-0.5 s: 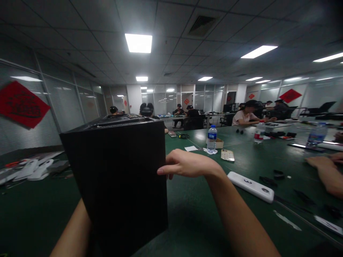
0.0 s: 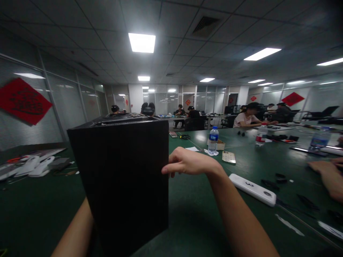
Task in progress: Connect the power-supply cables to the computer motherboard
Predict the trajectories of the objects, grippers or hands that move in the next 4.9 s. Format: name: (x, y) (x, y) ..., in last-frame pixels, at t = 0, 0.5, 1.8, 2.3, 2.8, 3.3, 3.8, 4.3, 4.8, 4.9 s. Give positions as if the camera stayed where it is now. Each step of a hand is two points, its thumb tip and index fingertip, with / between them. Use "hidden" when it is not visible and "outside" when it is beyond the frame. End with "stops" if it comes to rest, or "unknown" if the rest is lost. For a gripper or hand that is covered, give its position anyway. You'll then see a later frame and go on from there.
black open computer case: (125, 177) (145, 168) (149, 164) stops
multicolored power-supply cable bundle: hidden (128, 172) (160, 174) (151, 182) (150, 184) (156, 174) (158, 171) stops
right hand: (160, 174)/(170, 179) (177, 153)/(178, 159) unknown

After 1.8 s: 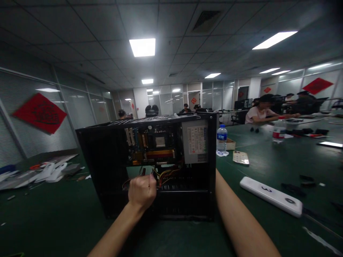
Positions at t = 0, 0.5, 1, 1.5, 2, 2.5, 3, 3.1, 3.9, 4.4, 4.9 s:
black open computer case: (153, 168) (150, 170) (145, 174) stops
multicolored power-supply cable bundle: (162, 180) (153, 188) (152, 190) (154, 183) (156, 180) (157, 178) (157, 179) (158, 180) (157, 184) stops
left hand: (152, 175)/(152, 189) (139, 167)/(144, 169) (137, 188)/(142, 184) (154, 170)/(159, 161) (148, 190)/(157, 158) (151, 178)/(157, 158) (149, 176)/(156, 157) (149, 176)/(157, 155) (145, 175)/(153, 156) (147, 178)/(154, 159) (148, 176)/(156, 157)

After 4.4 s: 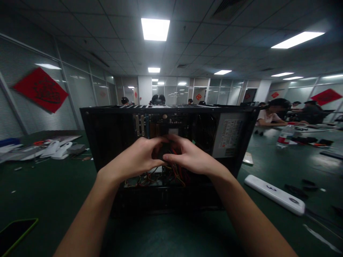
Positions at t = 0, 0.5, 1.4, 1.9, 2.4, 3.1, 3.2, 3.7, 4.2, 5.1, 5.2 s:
multicolored power-supply cable bundle: (176, 171) (177, 171) (176, 172) (175, 171) (172, 168) (180, 175) (181, 176) (178, 172) (174, 169) (172, 173) (172, 173)
left hand: (166, 163)/(174, 145) (166, 161)/(175, 144) (163, 160)/(172, 146) (163, 158)/(172, 143) (162, 157)/(171, 142) (167, 164)/(173, 150) (167, 164)/(174, 150) (166, 158)/(170, 150) (166, 162)/(163, 168) (172, 170)/(159, 177) (173, 172)/(161, 178)
right hand: (163, 158)/(156, 138) (164, 157)/(157, 141) (163, 157)/(156, 142) (163, 155)/(157, 142) (168, 146)/(162, 137) (168, 160)/(161, 160) (168, 161)/(161, 161) (169, 154)/(163, 155) (177, 156)/(174, 157) (171, 158)/(169, 158) (171, 158)/(169, 158)

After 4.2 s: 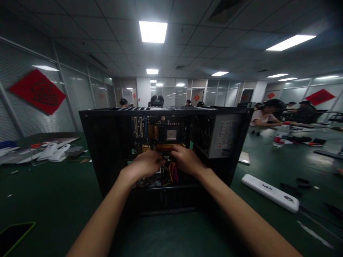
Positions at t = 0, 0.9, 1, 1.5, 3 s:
left hand: (164, 163)/(161, 169) (170, 171)/(157, 178) (171, 172)/(159, 179) (170, 174)/(161, 179) (163, 179)/(167, 182)

